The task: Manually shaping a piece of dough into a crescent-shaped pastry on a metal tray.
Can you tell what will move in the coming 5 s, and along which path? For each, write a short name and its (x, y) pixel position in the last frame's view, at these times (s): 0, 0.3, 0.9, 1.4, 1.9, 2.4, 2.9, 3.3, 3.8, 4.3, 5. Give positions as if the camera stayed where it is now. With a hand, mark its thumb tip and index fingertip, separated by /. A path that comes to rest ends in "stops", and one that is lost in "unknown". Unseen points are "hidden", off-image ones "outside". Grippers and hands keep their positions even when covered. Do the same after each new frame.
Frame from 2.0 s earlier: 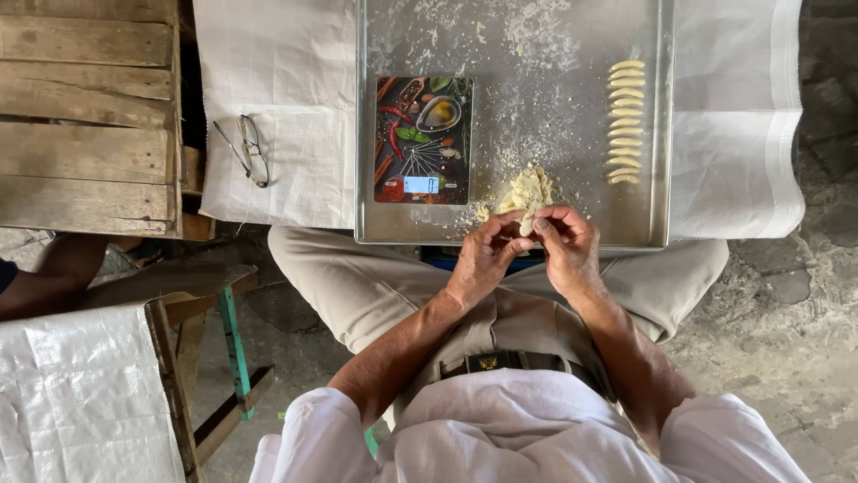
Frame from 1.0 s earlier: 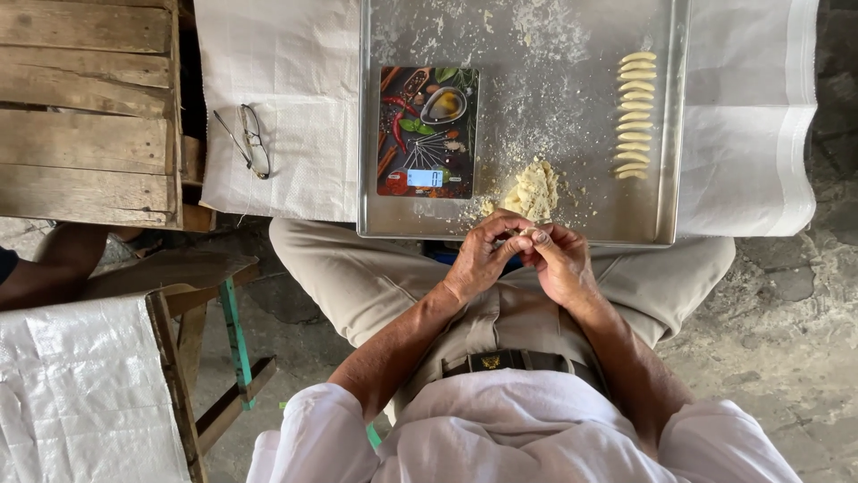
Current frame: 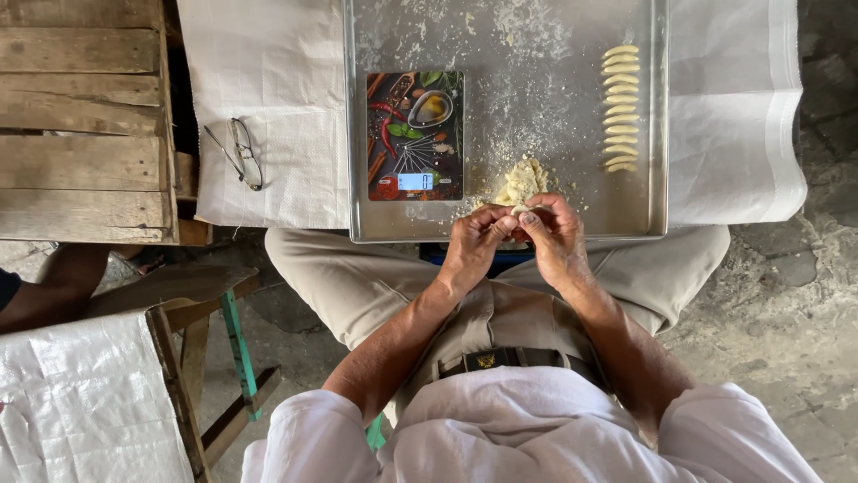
small piece of pale dough: (520, 211) (513, 213) (521, 207) (520, 228) (520, 214) (516, 212) (521, 219) (530, 219) (529, 219) (518, 220) (513, 215)
left hand: (519, 217)/(524, 215) (511, 200)/(511, 222) (510, 198)/(521, 211) (516, 219)/(514, 232) (519, 215)/(520, 215) (517, 211)/(509, 201) (515, 216)/(526, 214) (523, 219)/(528, 206) (529, 223)/(529, 207) (522, 217)/(528, 231) (519, 222)/(514, 208)

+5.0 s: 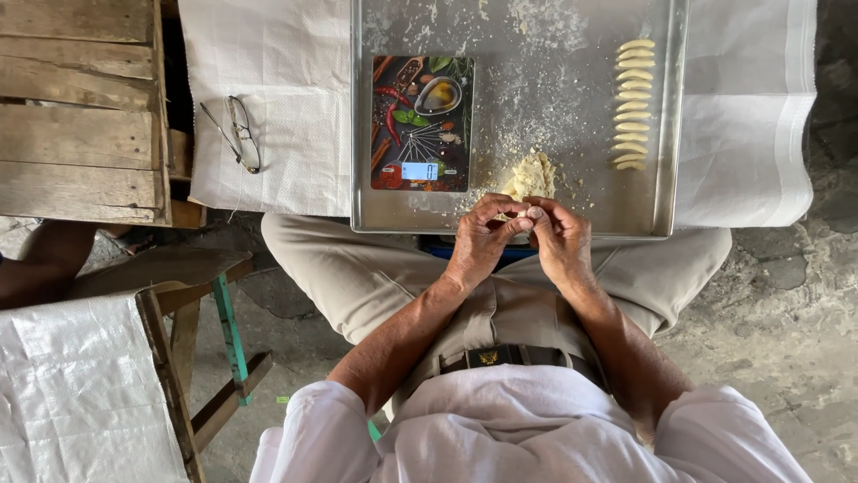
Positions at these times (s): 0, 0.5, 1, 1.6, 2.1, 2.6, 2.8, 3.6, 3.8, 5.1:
left hand: (530, 219)/(526, 205) (529, 220)/(525, 199) (527, 216)/(527, 193) (526, 211)/(525, 196) (527, 206)/(528, 206) (533, 210)/(531, 205) (529, 212)/(525, 204) (527, 216)/(526, 207) (531, 220)/(534, 200) (517, 206)/(515, 193)
right hand: (536, 208)/(527, 206) (532, 213)/(526, 207) (535, 213)/(535, 205) (520, 218)/(519, 207) (529, 215)/(522, 212) (538, 205)/(531, 205) (538, 203)/(532, 207) (539, 207)/(539, 197) (540, 209)/(543, 196) (535, 210)/(530, 200)

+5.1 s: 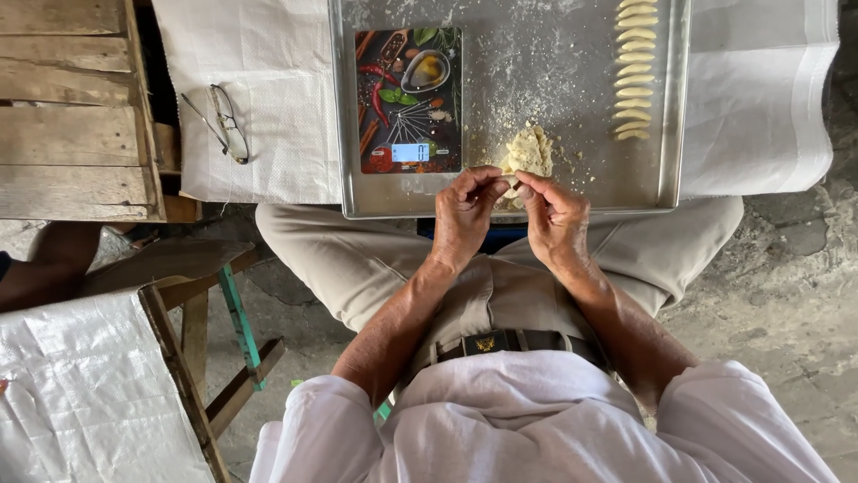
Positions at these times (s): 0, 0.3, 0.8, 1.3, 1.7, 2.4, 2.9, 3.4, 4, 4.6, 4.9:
small piece of pale dough: (511, 182) (518, 192) (527, 192) (516, 190) (517, 195) (520, 191) (516, 194) (509, 198) (515, 184) (520, 206) (522, 199)
left hand: (504, 184)/(501, 171) (518, 195)/(518, 187) (523, 186)/(529, 182) (520, 192)/(515, 167) (510, 183)/(518, 197) (517, 193)/(522, 191) (513, 190)/(516, 192) (501, 188)/(514, 197) (506, 185)/(515, 189) stops
right hand: (524, 187)/(518, 177) (519, 190)/(518, 182) (532, 188)/(529, 188) (523, 190)/(525, 182) (519, 192)/(521, 190) (529, 188)/(519, 188) (528, 187)/(520, 181) (514, 196)/(507, 181) (523, 185)/(522, 173) (519, 203)/(523, 201) (520, 198)/(522, 204)

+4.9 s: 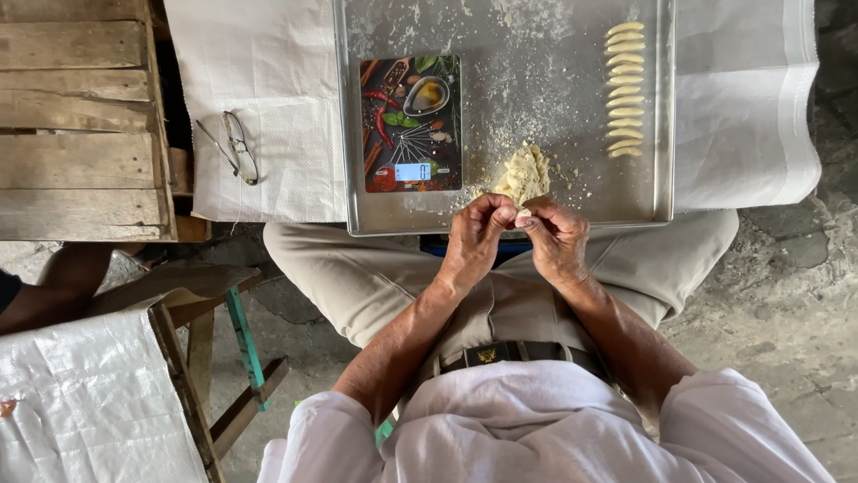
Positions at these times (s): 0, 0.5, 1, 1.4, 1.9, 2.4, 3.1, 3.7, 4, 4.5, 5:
small piece of pale dough: (523, 213) (526, 208) (518, 227) (519, 206) (519, 202) (514, 209) (537, 213) (533, 187) (548, 198) (528, 193) (531, 199)
left hand: (511, 203)/(518, 210) (518, 204)/(526, 202) (518, 210)/(518, 228) (526, 211)/(529, 203) (511, 204)/(517, 182) (508, 198)/(511, 199) (542, 200)/(540, 218) (527, 178)/(536, 184) (537, 189)/(554, 198) (518, 190)/(527, 190) (530, 212)/(533, 193)
right hand: (521, 212)/(523, 219) (518, 212)/(525, 205) (510, 225)/(516, 211) (523, 208)/(526, 207) (527, 204)/(528, 195) (512, 203)/(507, 188) (522, 217)/(528, 196) (549, 196)/(535, 184) (547, 200)/(547, 185) (548, 204)/(529, 196) (534, 193)/(531, 187)

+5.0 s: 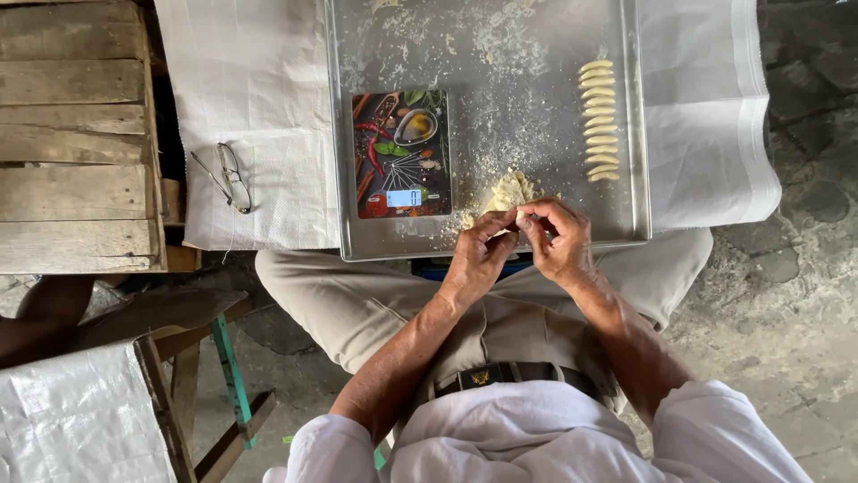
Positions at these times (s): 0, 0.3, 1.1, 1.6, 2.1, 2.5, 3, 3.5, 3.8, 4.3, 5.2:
small piece of pale dough: (517, 220) (512, 221) (529, 228) (503, 216) (506, 231) (518, 234) (518, 229) (520, 239) (515, 230) (516, 242) (512, 230)
left hand: (517, 233)/(520, 215) (509, 218)/(516, 227) (526, 232)/(529, 218) (501, 222)/(496, 201) (503, 219)/(509, 227) (516, 228)/(516, 232) (510, 218)/(513, 217) (510, 225)/(520, 238) (521, 232)/(524, 218) (513, 228)/(519, 245) (504, 220)/(510, 226)
right hand: (520, 215)/(517, 209) (512, 223)/(511, 215) (533, 224)/(528, 239) (518, 221)/(513, 223) (509, 232)/(509, 238) (505, 230)/(512, 230) (507, 232)/(517, 234) (519, 237)/(523, 235) (513, 232)/(524, 241) (508, 245)/(514, 222) (516, 232)/(513, 217)

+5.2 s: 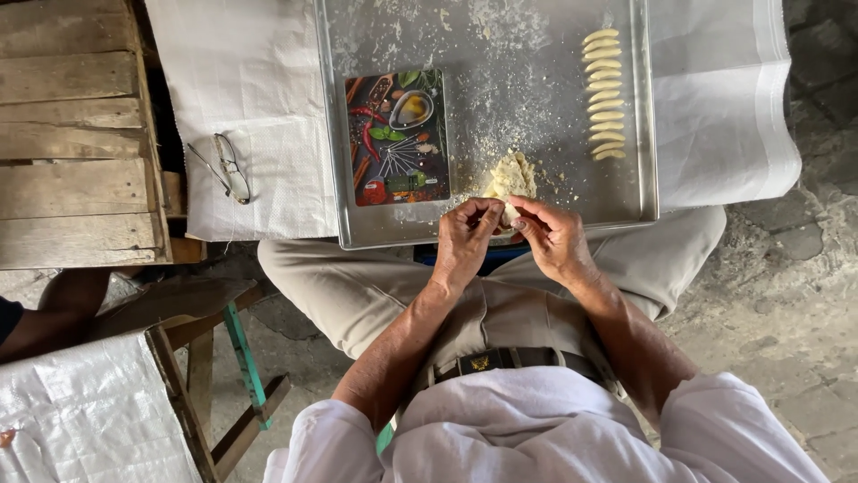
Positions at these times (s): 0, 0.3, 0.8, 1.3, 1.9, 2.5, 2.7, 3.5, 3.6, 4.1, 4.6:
small piece of pale dough: (509, 213) (509, 222) (508, 217) (508, 216) (508, 206) (509, 206) (501, 206) (501, 205) (496, 203) (506, 209) (509, 211)
left hand: (500, 204)/(508, 209) (504, 210)/(513, 218) (505, 212)/(511, 222) (511, 220)/(514, 205) (504, 212)/(507, 202) (507, 208)/(511, 212) (498, 205)/(504, 218) (491, 205)/(494, 197) (487, 202)/(490, 194) (505, 212)/(502, 197) (505, 217)/(505, 200)
right hand: (514, 216)/(511, 200) (513, 214)/(511, 211) (514, 206)/(516, 204) (513, 218)/(504, 218) (510, 206)/(505, 206) (517, 206)/(517, 200) (514, 208)/(507, 197) (505, 207)/(506, 198) (508, 207)/(502, 198) (512, 208)/(506, 202) (515, 207)/(509, 206)

